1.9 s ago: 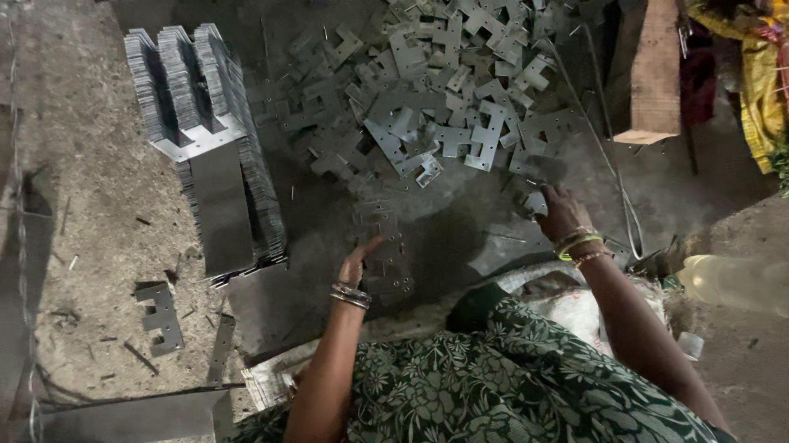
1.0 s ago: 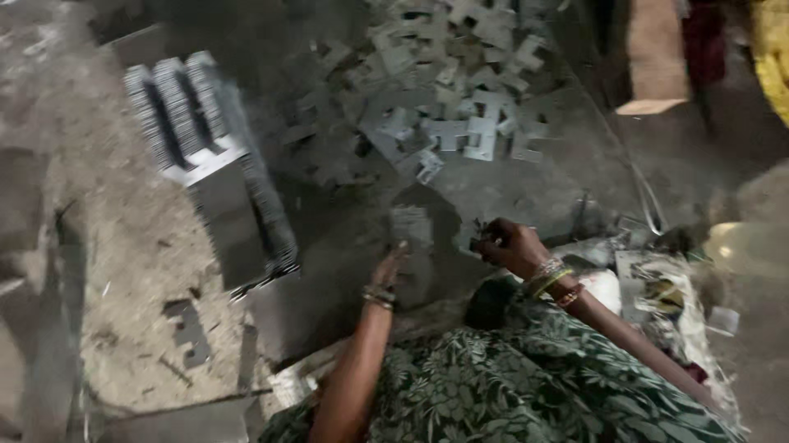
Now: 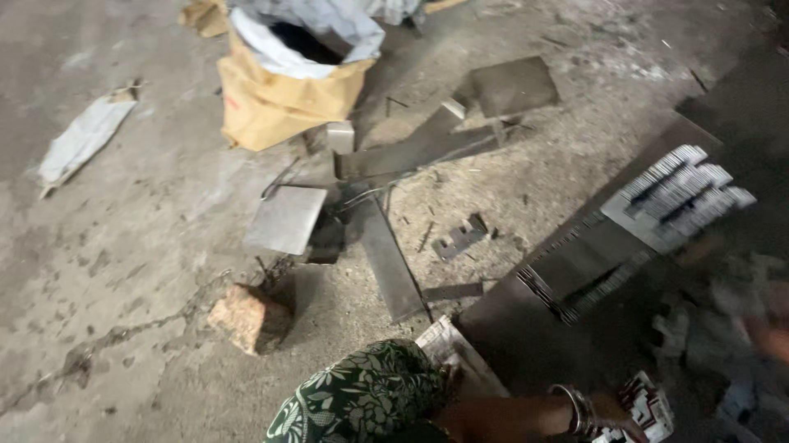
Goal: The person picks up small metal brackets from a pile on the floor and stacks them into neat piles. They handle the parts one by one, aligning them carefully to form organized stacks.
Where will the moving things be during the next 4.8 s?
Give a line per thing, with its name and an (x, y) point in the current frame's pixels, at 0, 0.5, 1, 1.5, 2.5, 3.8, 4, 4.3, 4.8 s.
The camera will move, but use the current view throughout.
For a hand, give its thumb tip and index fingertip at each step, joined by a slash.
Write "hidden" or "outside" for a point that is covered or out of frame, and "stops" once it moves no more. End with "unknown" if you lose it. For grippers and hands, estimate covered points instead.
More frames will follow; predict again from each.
bunch of E-shaped metal plates: (641, 410) (657, 416) (668, 337) (613, 243) (593, 248) hidden hidden hidden hidden
bunch of E-shaped metal plates: hidden hidden hidden hidden hidden (612, 337) (622, 365) outside (624, 428)
left hand: outside/(647, 442) outside/(626, 437) (625, 330)/(636, 319) (585, 251)/(585, 177) (579, 248)/(594, 188) (630, 344)/(608, 307) (630, 372)/(617, 354) outside (634, 417)/(646, 404)

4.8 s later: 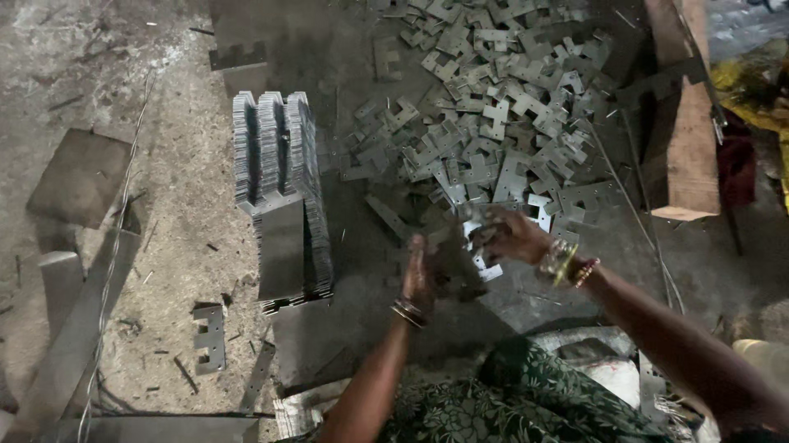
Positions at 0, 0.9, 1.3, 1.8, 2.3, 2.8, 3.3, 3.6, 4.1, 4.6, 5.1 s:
bunch of E-shaped metal plates: (449, 265) (432, 279) (444, 282) (440, 282) (441, 284) (443, 281) (439, 280) (432, 278) (432, 277) (433, 278) (436, 287)
E-shaped metal plate: hidden hidden hidden hidden hidden hidden hidden (479, 188) (458, 220) hidden hidden
left hand: (444, 253)/(440, 238) (439, 270)/(430, 263) (437, 262)/(441, 270) (439, 263)/(441, 265) (439, 267)/(445, 264) (430, 265)/(437, 258) (439, 268)/(437, 265) (437, 267)/(434, 264) (416, 259)/(430, 262) (425, 263)/(433, 266) (428, 269)/(430, 266)
right hand: (488, 246)/(484, 222) (467, 251)/(476, 246) (483, 249)/(489, 236) (488, 245)/(487, 221) (493, 228)/(491, 212) (489, 239)/(486, 218) (510, 205)/(513, 198) (474, 200)/(475, 186) (482, 223)/(458, 209) (481, 218)/(475, 197) (507, 198)/(493, 179)

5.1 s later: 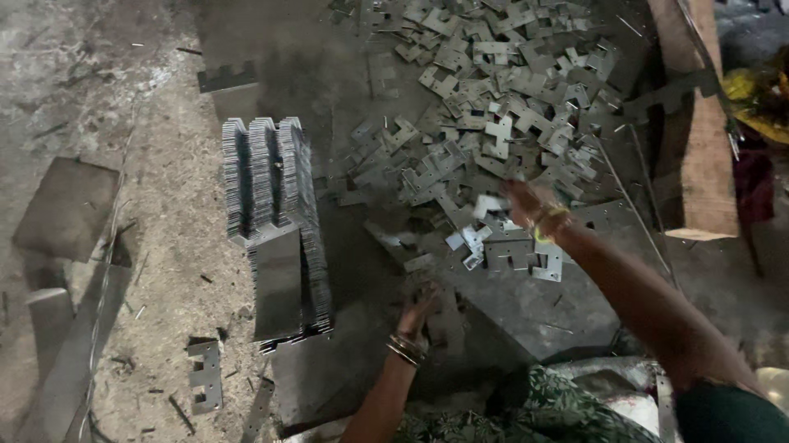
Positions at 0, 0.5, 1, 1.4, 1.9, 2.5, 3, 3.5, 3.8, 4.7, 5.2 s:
bunch of E-shaped metal plates: (439, 304) (441, 306) (425, 296) (423, 300) (434, 306) (427, 300) (418, 295) (404, 290) (399, 295) (396, 296) (396, 308)
E-shaped metal plate: hidden (421, 181) (429, 206) hidden hidden hidden hidden hidden hidden hidden hidden
left hand: (430, 286)/(432, 282) (427, 289)/(434, 283) (394, 277)/(413, 272) (409, 287)/(422, 286) (412, 286)/(432, 289) (419, 289)/(430, 289) (405, 278)/(421, 276) (390, 283)/(410, 271) (389, 284)/(407, 273) (377, 286)/(391, 275) (375, 293)/(389, 279)
right hand: (511, 213)/(496, 193) (446, 187)/(423, 168) (444, 233)/(422, 212) (455, 202)/(448, 175) (490, 208)/(480, 177) (466, 221)/(466, 203) (455, 231)/(436, 205) (474, 246)/(456, 217) (431, 221)/(413, 194) (415, 252)/(418, 238) (383, 217)/(387, 181)

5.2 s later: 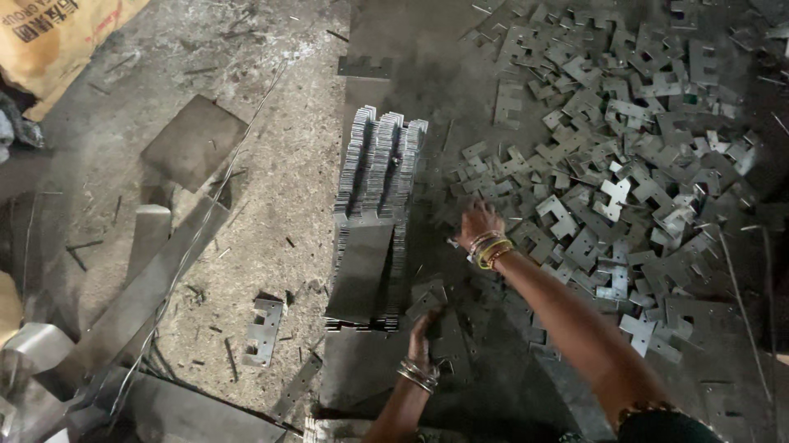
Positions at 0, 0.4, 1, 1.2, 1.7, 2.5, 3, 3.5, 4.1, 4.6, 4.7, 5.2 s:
bunch of E-shaped metal plates: (441, 330) (440, 321) (440, 330) (438, 330) (443, 331) (460, 324) (461, 305) (420, 223) (390, 226) (384, 234) (384, 231) (382, 240)
E-shaped metal plate: hidden hidden (445, 205) (453, 245) hidden hidden hidden hidden hidden hidden hidden hidden
E-shaped metal plate: hidden hidden hidden hidden hidden (521, 294) (472, 318) hidden hidden hidden hidden hidden
left hand: (427, 308)/(442, 299) (426, 300)/(443, 296) (423, 309)/(440, 302) (424, 304)/(445, 303) (426, 314)/(448, 302) (441, 304)/(458, 289) (436, 286)/(466, 284) (392, 256)/(399, 225) (375, 251)/(330, 198) (372, 249)/(336, 191) (374, 244)/(334, 188) (361, 242)/(335, 192)
right hand: (455, 237)/(469, 204) (458, 245)/(461, 218) (457, 220)/(455, 199) (466, 249)/(452, 231) (538, 219)/(541, 195) (539, 329)/(528, 294) (508, 308)/(497, 301) (419, 248)/(427, 209) (413, 242)/(429, 203) (404, 231)/(420, 196) (403, 236)/(419, 198) (404, 246)/(412, 196)

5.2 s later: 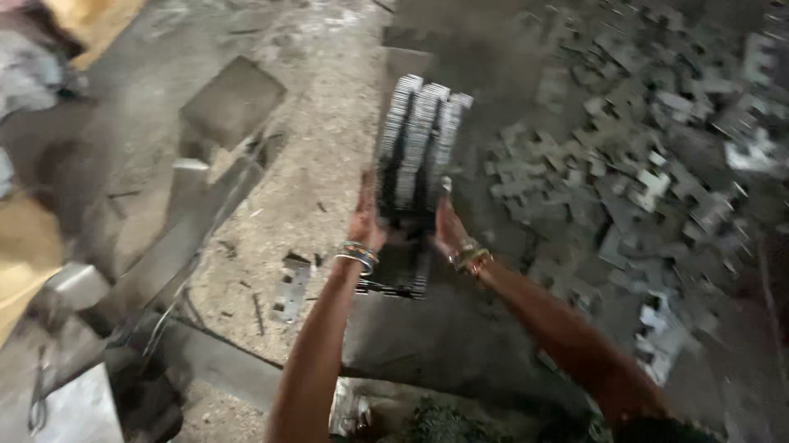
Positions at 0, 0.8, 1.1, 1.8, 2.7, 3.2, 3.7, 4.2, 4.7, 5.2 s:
bunch of E-shaped metal plates: hidden hidden (453, 265) (456, 301) (446, 323) (458, 323) (464, 313) (468, 315) (460, 314) (469, 317)
E-shaped metal plate: hidden (551, 344) (576, 328) hidden hidden hidden hidden hidden hidden hidden
left hand: (387, 217)/(367, 163) (490, 260)/(451, 226) (451, 256)/(449, 249) (448, 284)/(460, 275) (420, 289)/(437, 286) (451, 293)/(462, 302) (458, 306)/(464, 282) (437, 285)/(455, 288) (416, 318)/(439, 291) (432, 289)/(459, 286)
right hand: (428, 225)/(441, 175) (555, 331)/(578, 317) (572, 331)/(589, 310) (540, 292)/(527, 272) (513, 272)/(502, 258) (553, 255)/(537, 246) (515, 252)/(540, 238) (509, 291)/(523, 277) (539, 264)/(564, 250) (544, 321)/(581, 304)

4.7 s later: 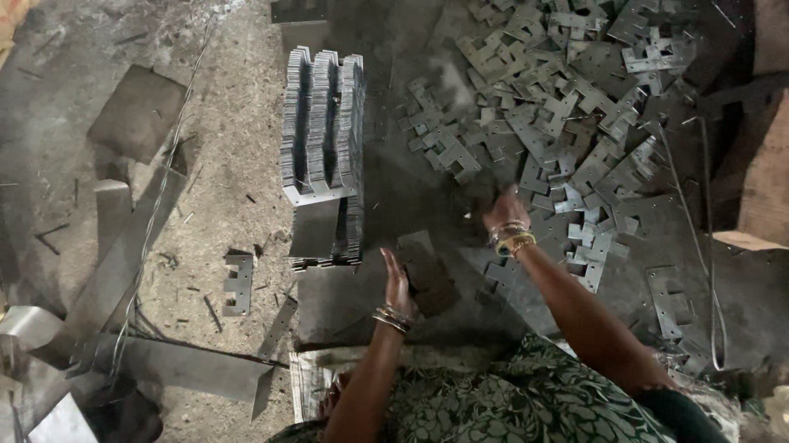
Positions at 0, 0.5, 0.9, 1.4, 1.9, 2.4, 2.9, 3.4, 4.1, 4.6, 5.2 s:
bunch of E-shaped metal plates: (427, 272) (431, 272) (439, 275) (462, 280) (468, 289) (477, 270) (468, 277) (465, 273) (474, 271) (475, 270) (455, 270)
E-shaped metal plate: hidden (510, 252) (490, 257) hidden hidden hidden hidden hidden hidden hidden hidden
E-shaped metal plate: (667, 300) (667, 300) (667, 300) (667, 300) (654, 285) (523, 276) hidden hidden hidden hidden hidden
E-shaped metal plate: hidden hidden hidden hidden hidden hidden (620, 229) (541, 285) (541, 285) (541, 285) (524, 281)
E-shaped metal plate: hidden hidden hidden hidden hidden hidden hidden (622, 167) (552, 213) (532, 256) hidden
left hand: (386, 285)/(402, 254) (389, 255)/(418, 246) (410, 244)/(440, 246) (429, 242)/(469, 251) (450, 244)/(484, 263) (459, 240)/(471, 234) (459, 247)/(472, 246) (464, 250)/(476, 251) (475, 253)/(486, 257) (451, 231)/(456, 227) (424, 226)/(444, 222)
right hand: (485, 207)/(506, 189) (501, 260)/(531, 236) (495, 264)/(520, 239) (556, 256)/(580, 248) (625, 285)/(662, 267) (567, 286)/(568, 262) (623, 243)/(616, 228) (597, 175)/(618, 183) (571, 232)/(570, 229) (542, 262)/(538, 251) (535, 274)/(530, 256)

